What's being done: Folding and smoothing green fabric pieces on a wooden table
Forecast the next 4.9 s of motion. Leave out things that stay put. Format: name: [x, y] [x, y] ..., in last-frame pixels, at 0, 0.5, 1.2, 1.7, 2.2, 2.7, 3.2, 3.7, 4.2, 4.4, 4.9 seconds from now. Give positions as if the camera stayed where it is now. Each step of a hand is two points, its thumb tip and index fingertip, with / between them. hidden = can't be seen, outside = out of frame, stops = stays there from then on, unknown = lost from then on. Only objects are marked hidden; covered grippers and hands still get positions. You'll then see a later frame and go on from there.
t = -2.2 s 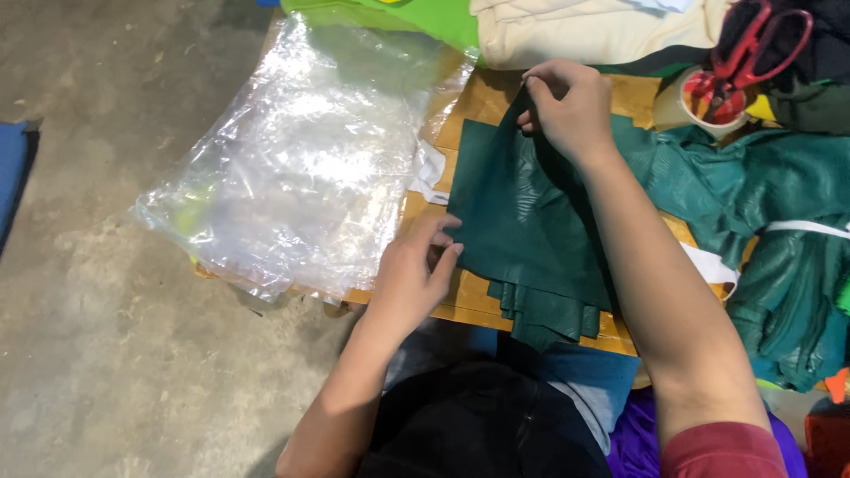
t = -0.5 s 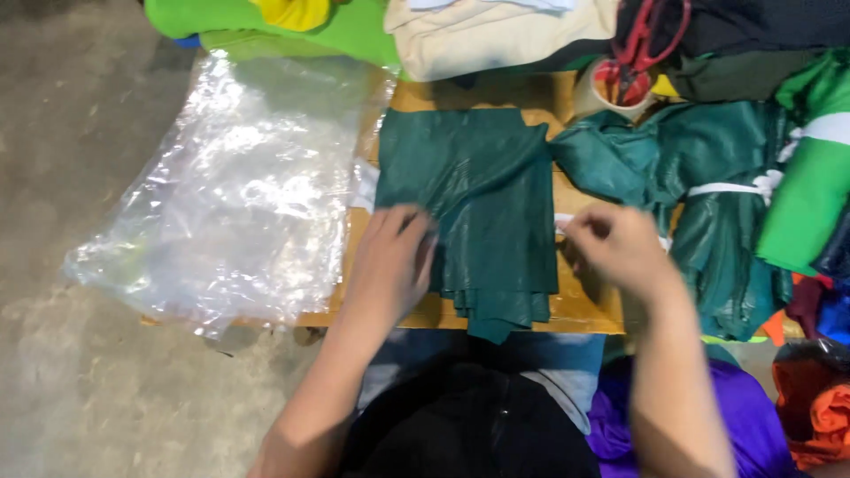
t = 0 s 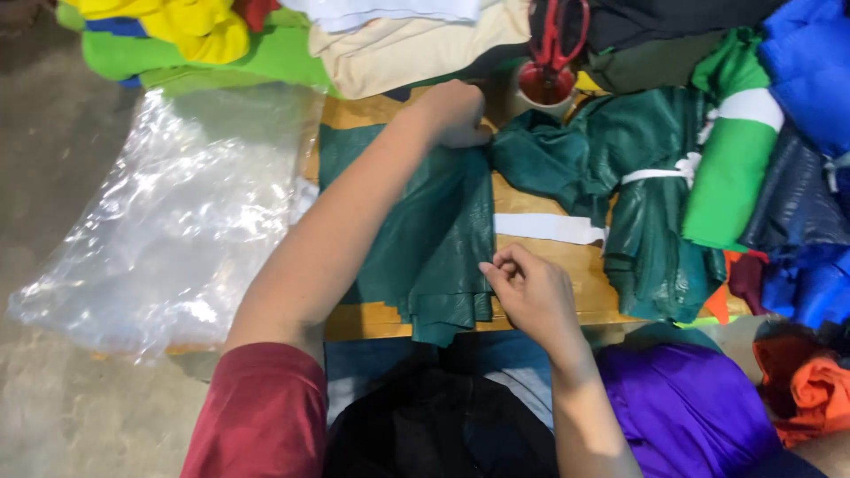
dark green patterned fabric piece: [422, 223] [430, 221] [433, 215] [492, 135] [519, 94] [469, 80] [444, 218] [442, 227] [443, 226] [441, 226] [453, 226]
left hand: [487, 135]/[472, 129] [472, 149]/[485, 141] [492, 128]/[496, 122] [482, 13]/[454, 25] unknown
right hand: [485, 268]/[498, 273] [495, 269]/[502, 252] [505, 269]/[514, 233] [598, 182]/[601, 178] [709, 89]/[702, 78] [645, 15]/[643, 39] [557, 270]/[538, 260] [559, 289]/[553, 265] [514, 145]/[518, 130] [518, 134]/[521, 133] [520, 142]/[520, 136]

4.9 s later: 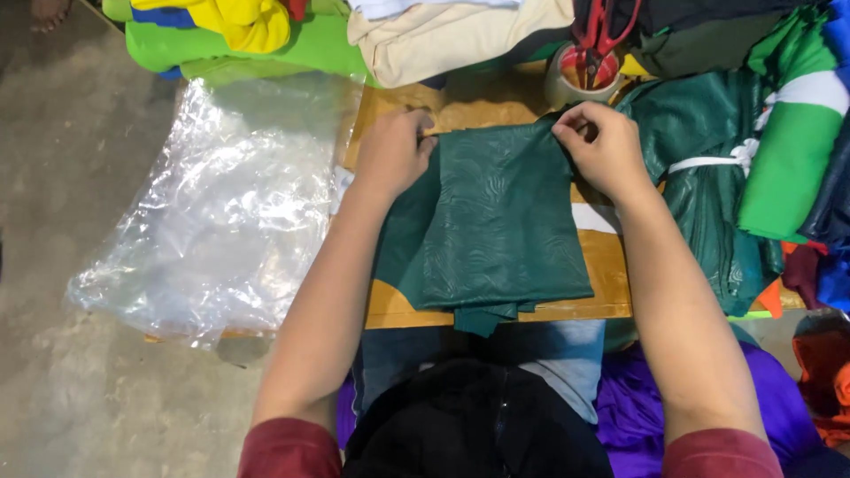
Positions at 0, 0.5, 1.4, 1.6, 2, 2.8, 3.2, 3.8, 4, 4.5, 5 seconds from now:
dark green patterned fabric piece: [491, 219] [488, 215] [482, 196] [479, 201] [479, 201] [464, 221] [486, 222] [498, 216] [487, 215] [500, 211] [497, 206]
left hand: [426, 144]/[428, 134] [430, 135]/[431, 130] [505, 252]/[513, 220] [511, 270]/[515, 232] [505, 288]/[492, 225] [379, 269]/[372, 274] [413, 267]/[412, 252] [470, 276]/[466, 252] [476, 316]/[474, 316] [419, 291]/[428, 259] [428, 281]/[437, 278]
right hand: [559, 133]/[559, 127] [560, 123]/[562, 124] [546, 123]/[548, 118] [583, 103]/[579, 96] [510, 159]/[510, 121] [384, 152]/[389, 147] [428, 125]/[416, 130] [447, 141]/[448, 120] [452, 134]/[452, 112] [445, 220]/[441, 203] [445, 301]/[441, 266]

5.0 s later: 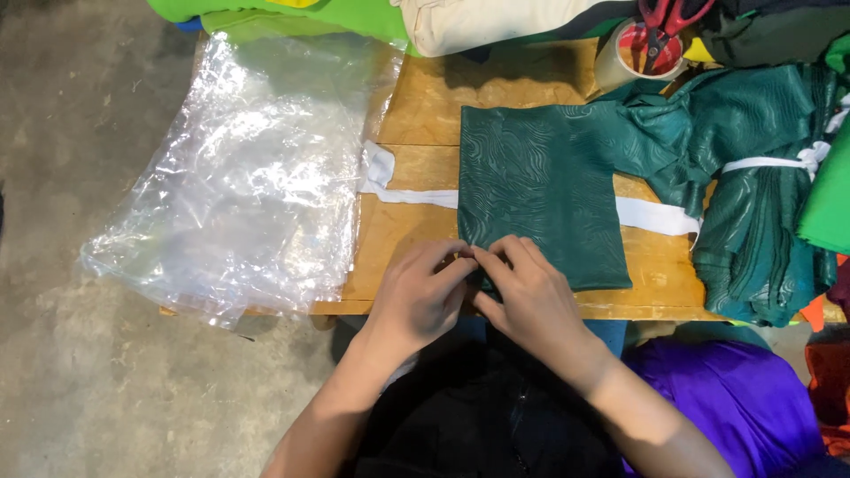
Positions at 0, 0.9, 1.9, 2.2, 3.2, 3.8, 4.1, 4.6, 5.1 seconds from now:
left hand: [462, 271]/[474, 269] [483, 111]/[468, 121] [500, 109]/[502, 84] [497, 108]/[497, 110] [512, 112]/[511, 111] [513, 113]/[511, 113] [513, 114]/[510, 114] [513, 111]/[511, 111] [481, 107]/[460, 120]
right hand: [474, 292]/[474, 255] [491, 264]/[493, 258] [491, 272]/[478, 253] [489, 276]/[476, 258] [488, 280]/[486, 264] [515, 262]/[515, 252] [523, 266]/[520, 260] [457, 291]/[485, 273] [477, 271]/[478, 270]

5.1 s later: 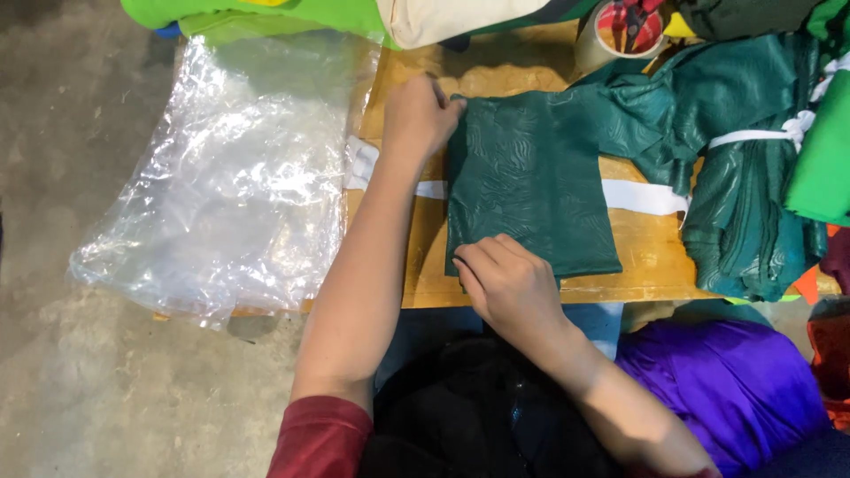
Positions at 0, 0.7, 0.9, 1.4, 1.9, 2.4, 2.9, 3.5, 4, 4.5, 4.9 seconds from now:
dark green patterned fabric piece: [529, 183] [535, 177] [535, 182] [550, 180] [573, 193] [575, 157] [568, 172] [556, 175] [531, 174] [525, 170] [529, 162]
left hand: [458, 96]/[439, 110] [455, 100]/[440, 85] [443, 96]/[442, 80] [529, 44]/[542, 10] [565, 77]/[568, 52] [544, 228]/[536, 214] [529, 252]/[527, 251] [497, 118]/[485, 125] [481, 115]/[473, 115] [477, 115]/[475, 90] [546, 231]/[544, 225]
right hand: [459, 259]/[460, 258] [471, 253]/[470, 247] [478, 256]/[478, 252] [525, 257]/[536, 246] [579, 256]/[580, 243] [594, 244]/[598, 235] [578, 251]/[576, 231] [526, 264]/[529, 262] [474, 267]/[491, 269] [479, 261]/[476, 218] [531, 106]/[543, 105]

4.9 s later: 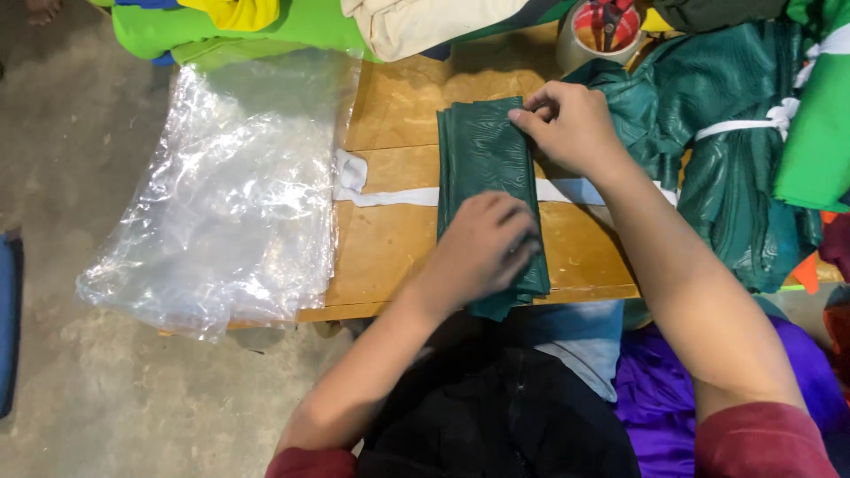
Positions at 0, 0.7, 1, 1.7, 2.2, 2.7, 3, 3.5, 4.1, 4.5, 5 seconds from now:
dark green patterned fabric piece: [494, 175] [478, 202] [478, 202] [478, 202] [478, 202] [478, 202] [478, 202] [478, 196] [480, 169] [476, 160] [478, 169]
stack of folded green fabric: [448, 193] [448, 193] [448, 193] [448, 193] [448, 193] [448, 193] [448, 193] [426, 220] [432, 195] [429, 189] [480, 269]
white cloth strip: [560, 190] [560, 190] [560, 190] [560, 190] [560, 190] [560, 190] [540, 189] [529, 166] [582, 186] [533, 146] [541, 150]
left hand: [530, 238]/[528, 232] [527, 289]/[527, 234] [534, 326]/[522, 264] [519, 86]/[510, 47] [539, 135]/[541, 115] [438, 155]/[436, 150] [420, 189]/[436, 187] [434, 170]/[430, 166] [443, 146]/[434, 144] [413, 169]/[419, 162] [415, 151]/[436, 139]
right hand: [514, 114]/[525, 113] [452, 162]/[448, 105] [440, 167]/[432, 117] [477, 159]/[472, 88] [471, 144]/[480, 82] [537, 141]/[537, 135] [540, 188]/[548, 187] [529, 161]/[544, 160] [515, 139]/[531, 140] [544, 151]/[554, 151] [565, 108]/[554, 90]

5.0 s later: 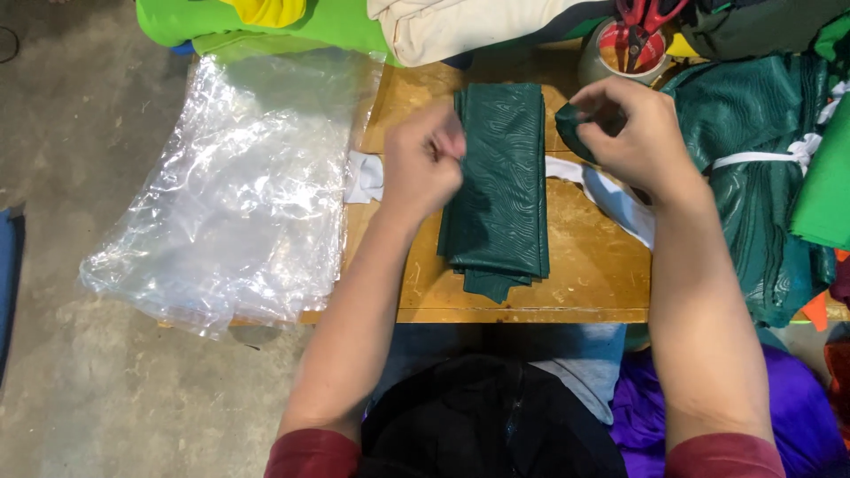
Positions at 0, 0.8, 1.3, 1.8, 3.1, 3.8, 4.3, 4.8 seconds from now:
left hand: [431, 160]/[453, 150] [530, 111]/[527, 139] [509, 122]/[521, 143] [538, 120]/[532, 133] [569, 182]/[561, 164] [539, 166]/[589, 100] [586, 187]/[649, 168] [442, 199]/[451, 160]
right hand: [585, 127]/[574, 108] [592, 76]/[549, 100] [553, 106]/[557, 87] [582, 105]/[586, 70] [501, 156]/[500, 106] [549, 120]/[542, 89] [574, 100]/[577, 72] [585, 190]/[592, 166]

